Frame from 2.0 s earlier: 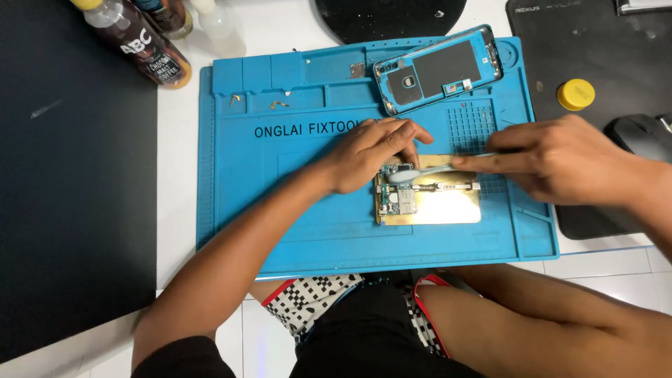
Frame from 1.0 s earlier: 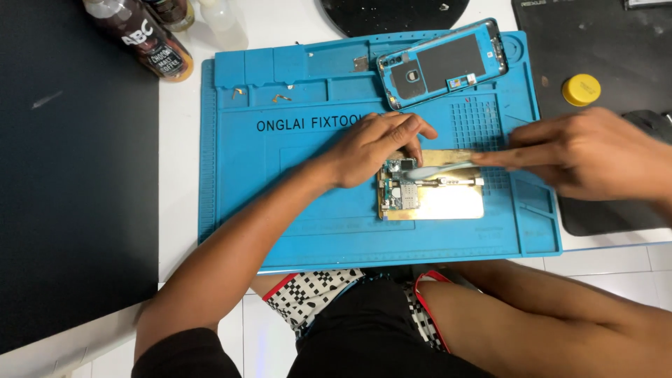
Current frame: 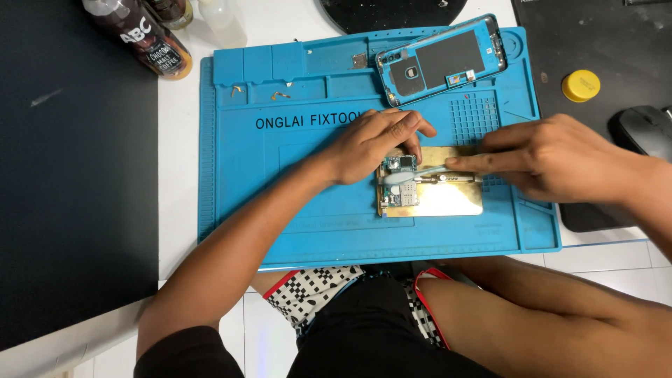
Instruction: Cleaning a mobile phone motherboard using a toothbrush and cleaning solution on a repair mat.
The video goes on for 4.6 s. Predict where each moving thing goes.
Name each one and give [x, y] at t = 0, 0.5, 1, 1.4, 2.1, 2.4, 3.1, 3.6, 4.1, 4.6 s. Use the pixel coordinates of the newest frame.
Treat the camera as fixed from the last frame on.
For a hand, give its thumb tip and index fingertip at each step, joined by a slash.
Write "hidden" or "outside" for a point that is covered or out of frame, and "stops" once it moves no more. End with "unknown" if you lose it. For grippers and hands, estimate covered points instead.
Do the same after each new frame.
pale blue-grey toothbrush: [420, 173] [430, 169] [431, 168] [430, 169] [430, 168] [430, 168] [430, 168] [410, 171] [398, 167] [406, 162]
right hand: [524, 161]/[450, 162] [520, 158]/[464, 158] [520, 161]/[465, 158] [523, 162]/[465, 159] [524, 163]/[465, 157] [526, 163]/[465, 158] [520, 163]/[465, 158] [504, 170]/[441, 163] [494, 168]/[427, 158] [499, 157]/[435, 150]

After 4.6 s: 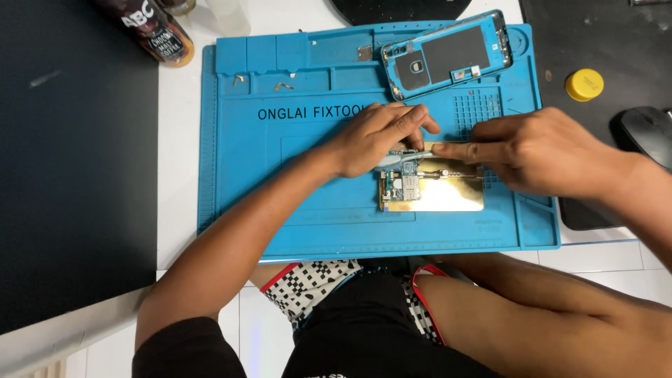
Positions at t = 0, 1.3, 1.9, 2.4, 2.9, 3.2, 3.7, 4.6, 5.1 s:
pale blue-grey toothbrush: [407, 158] [424, 157] [422, 157] [426, 148] [419, 151] [430, 151] [441, 153] [437, 163] [445, 164]
right hand: [500, 154]/[437, 146] [510, 156]/[457, 151] [513, 155]/[456, 150] [521, 139]/[455, 136] [520, 145]/[447, 140] [526, 142]/[463, 140] [529, 145]/[473, 144] [533, 149]/[468, 153] [527, 156]/[476, 153]

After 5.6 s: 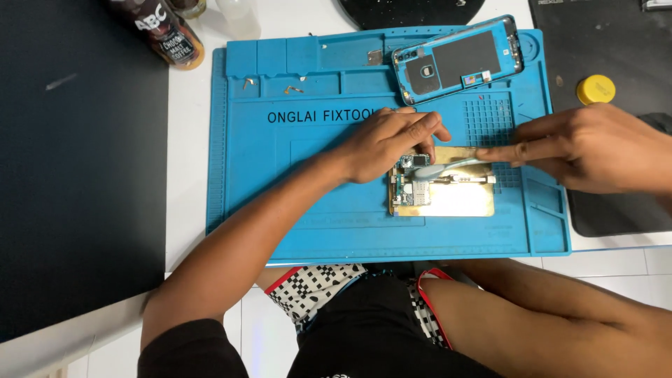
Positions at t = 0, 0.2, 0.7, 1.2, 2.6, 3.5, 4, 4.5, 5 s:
pale blue-grey toothbrush: [450, 166] [420, 169] [414, 174] [423, 169] [415, 174] [418, 186] [448, 194] [433, 211] [438, 190]
right hand: [539, 152]/[483, 155] [522, 163]/[449, 159] [519, 162]/[442, 165] [524, 156]/[451, 162] [513, 169]/[443, 169] [527, 177]/[449, 176] [551, 201]/[478, 186] [530, 223]/[457, 204] [513, 223]/[474, 193]

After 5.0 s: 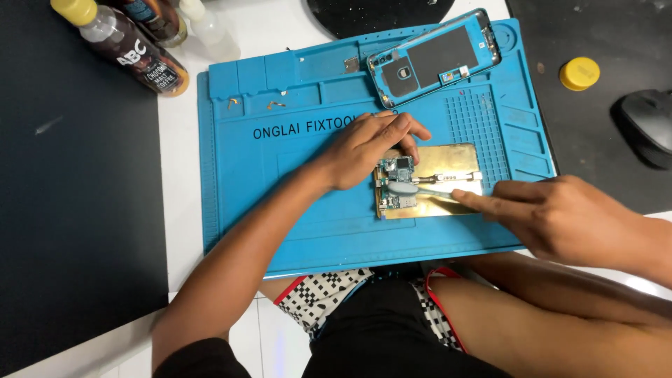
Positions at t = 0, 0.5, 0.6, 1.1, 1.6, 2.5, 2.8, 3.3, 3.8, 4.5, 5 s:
pale blue-grey toothbrush: [424, 192] [420, 194] [421, 164] [417, 177] [426, 178] [432, 183] [429, 174] [422, 167] [409, 162] [408, 165] [417, 183]
right hand: [502, 220]/[459, 193] [495, 213]/[454, 191] [508, 189]/[467, 168] [500, 186]/[452, 175] [499, 199]/[457, 176] [478, 274]/[449, 249] [460, 276]/[453, 188] [455, 272]/[445, 179] [462, 215]/[426, 173] [454, 266]/[422, 175] [465, 264]/[437, 202]

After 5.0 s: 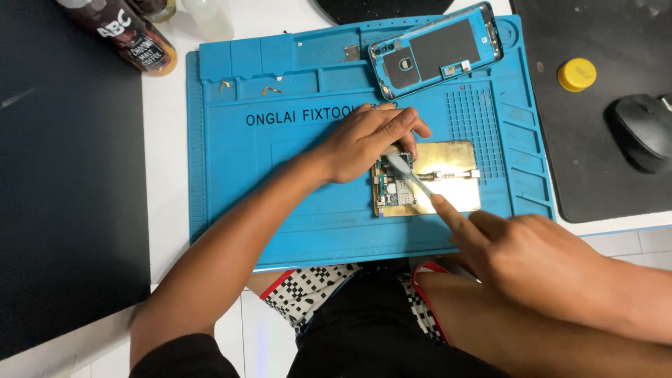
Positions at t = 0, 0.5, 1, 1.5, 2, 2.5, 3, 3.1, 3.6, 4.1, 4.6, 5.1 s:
pale blue-grey toothbrush: [415, 178] [416, 193] [402, 172] [412, 175] [421, 189] [410, 183] [404, 165] [409, 170] [415, 186] [404, 178] [406, 169] [401, 165]
left hand: [413, 114]/[427, 146] [411, 111]/[427, 143] [413, 111]/[429, 143] [412, 114]/[426, 146] [413, 113]/[413, 162] [414, 114]/[427, 143] [414, 113]/[428, 144] [415, 114]/[429, 144] [413, 113]/[422, 152] [413, 112]/[427, 144] stops
right hand: [459, 261]/[434, 198] [459, 282]/[439, 210] [456, 248]/[421, 185] [452, 263]/[433, 191] [471, 275]/[439, 224] [458, 266]/[433, 199] [443, 265]/[422, 176] [457, 264]/[431, 186] [453, 274]/[437, 200] [467, 257]/[425, 191] [450, 254]/[427, 182] [454, 219]/[420, 176]

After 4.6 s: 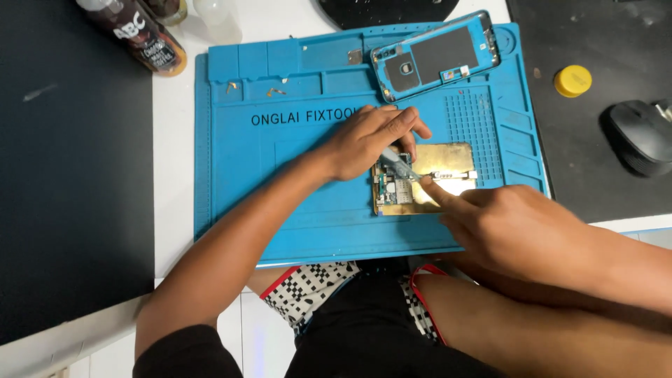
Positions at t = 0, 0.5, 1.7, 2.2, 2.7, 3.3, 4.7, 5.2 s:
pale blue-grey toothbrush: [406, 169] [402, 165] [401, 155] [401, 155] [399, 150] [399, 157] [416, 145] [412, 147]
left hand: [415, 114]/[429, 144] [415, 113]/[429, 144] [403, 106]/[429, 141] [406, 108]/[429, 143] stops
right hand: [449, 253]/[427, 182] [453, 218]/[421, 176] [494, 145]/[429, 144] [496, 141]/[424, 148] [492, 136]/[422, 142] [489, 137]/[422, 144] [513, 129]/[446, 135] [513, 134]/[440, 138]

